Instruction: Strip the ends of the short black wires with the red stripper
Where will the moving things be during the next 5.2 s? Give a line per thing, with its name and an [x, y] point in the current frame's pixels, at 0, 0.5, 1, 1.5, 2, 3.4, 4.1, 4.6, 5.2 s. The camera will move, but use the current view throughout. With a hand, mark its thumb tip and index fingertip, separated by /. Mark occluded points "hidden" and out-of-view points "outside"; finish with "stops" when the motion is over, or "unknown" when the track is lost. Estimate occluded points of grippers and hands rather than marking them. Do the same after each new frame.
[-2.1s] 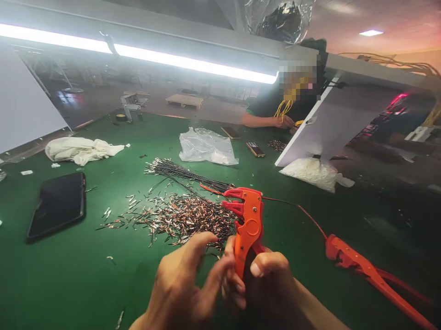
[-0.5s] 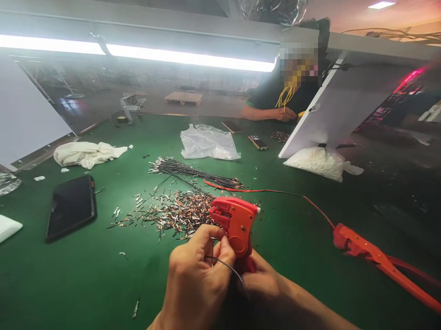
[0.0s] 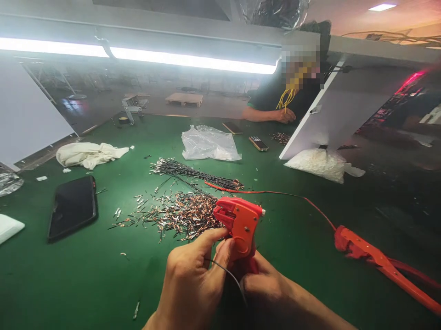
red and orange wire stripper: [241, 240] [258, 237] [256, 240] [269, 255] [250, 250] [242, 234] [241, 238] [241, 236] [240, 205]
short black wire: [227, 271] hidden hidden hidden [230, 300] [230, 246] hidden hidden hidden
left hand: [226, 242]/[231, 237] [231, 262]/[231, 248] [227, 259]/[222, 275] [231, 261]/[229, 274] [251, 269]/[241, 242] [213, 246]/[222, 253] [228, 246]/[244, 248] [214, 249]/[215, 246] [208, 216]/[209, 219]
right hand: [239, 294]/[225, 270] [244, 290]/[228, 244] [232, 268]/[226, 254] [235, 253]/[239, 264] [233, 248]/[239, 259] [234, 251]/[239, 256] [233, 252]/[242, 258] [231, 251]/[240, 252] [247, 230]/[233, 231]

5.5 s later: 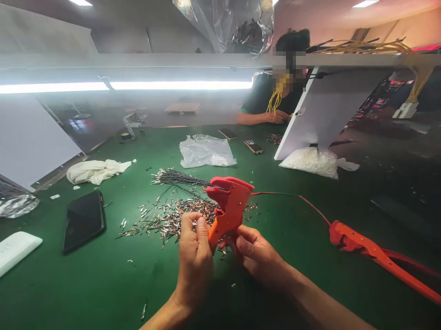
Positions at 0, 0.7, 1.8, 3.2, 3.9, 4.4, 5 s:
red and orange wire stripper: [226, 215] [231, 215] [238, 232] [240, 231] [237, 233] [237, 235] [235, 239]
short black wire: hidden [194, 198] [195, 211] hidden [201, 213] [203, 214] [200, 217]
left hand: [204, 217]/[206, 222] [188, 204]/[193, 202] [191, 214]/[197, 218] [195, 218]/[201, 220] [198, 216]/[204, 219] [199, 217]/[204, 221] [195, 216]/[201, 222]
right hand: [235, 240]/[218, 233] [237, 245]/[225, 218] [243, 266]/[228, 261] [243, 254]/[233, 260] [239, 262]/[235, 268] [240, 266]/[235, 270] [243, 272]/[228, 276]

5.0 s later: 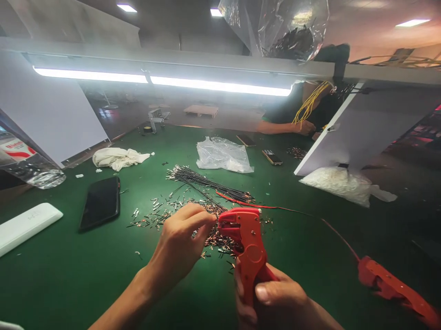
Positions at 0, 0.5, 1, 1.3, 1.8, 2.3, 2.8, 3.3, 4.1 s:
red and orange wire stripper: [252, 253] [253, 252] [255, 257] [251, 260] [250, 260] [252, 258] [244, 243] [273, 224] [226, 221]
left hand: [212, 220]/[217, 227] [213, 221]/[220, 228] [210, 222]/[220, 230] [210, 219]/[214, 224] [208, 222]/[215, 226] [205, 225]/[213, 229] [196, 213]/[208, 206] [202, 213]/[210, 204] [224, 239]/[232, 235]
right hand: [260, 294]/[242, 294] [259, 288]/[240, 292] [259, 290]/[245, 300] [251, 299]/[241, 307] [251, 309]/[242, 302] [255, 311]/[245, 301] [246, 256]/[225, 259] [266, 242]/[256, 254] [221, 221]/[217, 217]

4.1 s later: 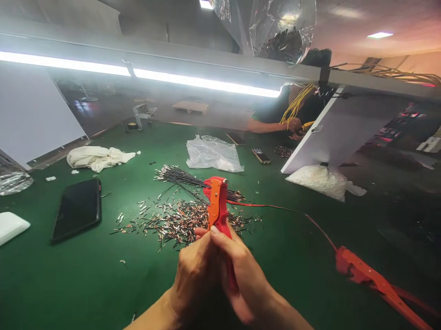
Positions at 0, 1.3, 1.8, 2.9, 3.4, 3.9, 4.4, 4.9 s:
red and orange wire stripper: [219, 225] [251, 246] [250, 247] [250, 243] [264, 231] [258, 226] [259, 228] [260, 231]
left hand: [217, 243]/[225, 238] [198, 219]/[211, 220] [201, 222]/[213, 226] [197, 220]/[205, 223] [222, 245]/[229, 244] [222, 248]/[229, 246] [222, 250]/[230, 248] [227, 255]/[233, 252]
right hand: [214, 225]/[209, 220] [262, 291]/[237, 268] [256, 294]/[240, 278] [257, 282]/[240, 280] [254, 253]/[248, 245] [255, 254]/[250, 237] [255, 256]/[247, 236] [255, 258]/[250, 245]

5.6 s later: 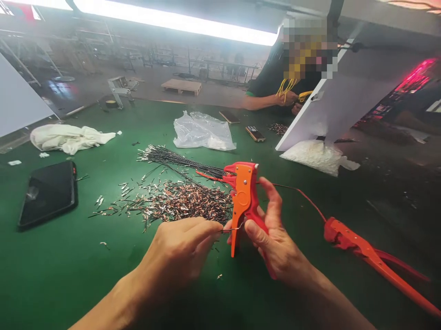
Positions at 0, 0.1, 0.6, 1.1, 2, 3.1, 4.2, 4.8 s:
red and orange wire stripper: [243, 204] [242, 205] [247, 205] [248, 206] [251, 193] [242, 200] [233, 210] [239, 224]
short black wire: [227, 230] [224, 227] [227, 234] [230, 238] [222, 211] hidden hidden hidden
left hand: [214, 232]/[222, 232] [212, 230]/[219, 230] [211, 236]/[223, 237] [214, 248]/[219, 267] [202, 225]/[214, 216] [219, 237]/[224, 230] [189, 215]/[200, 215] [211, 231]/[223, 237]
right hand: [248, 220]/[256, 187] [242, 223]/[239, 203] [234, 235]/[229, 237] [236, 237]/[231, 242] [240, 213]/[232, 209] [238, 221]/[228, 209] [251, 265]/[216, 237] [257, 251]/[231, 273]

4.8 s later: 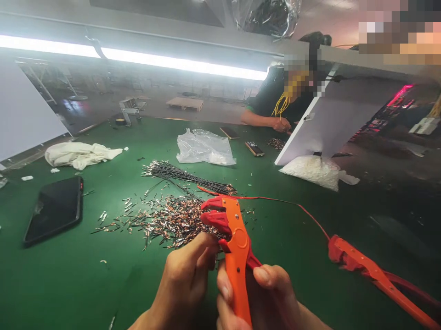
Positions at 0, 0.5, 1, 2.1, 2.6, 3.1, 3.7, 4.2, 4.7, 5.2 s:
red and orange wire stripper: [238, 242] [235, 242] [236, 245] [250, 231] [236, 241] [234, 242] [231, 242] [233, 239] [238, 235] [244, 238]
left hand: [212, 249]/[223, 255] [219, 246]/[225, 257] [226, 246]/[237, 242] [203, 238]/[210, 236] [207, 251]/[213, 246] [211, 259]/[216, 259] [209, 256]/[214, 271] [205, 257]/[216, 252] [197, 247]/[207, 241] [178, 220]/[183, 221]
right hand: [257, 271]/[231, 295] [244, 255]/[235, 299] [247, 265]/[235, 313] [238, 247]/[227, 248] [222, 260]/[219, 266] [222, 259]/[222, 268] [222, 256]/[225, 283] [227, 251]/[231, 295] [240, 253]/[216, 275] [246, 263]/[219, 280]

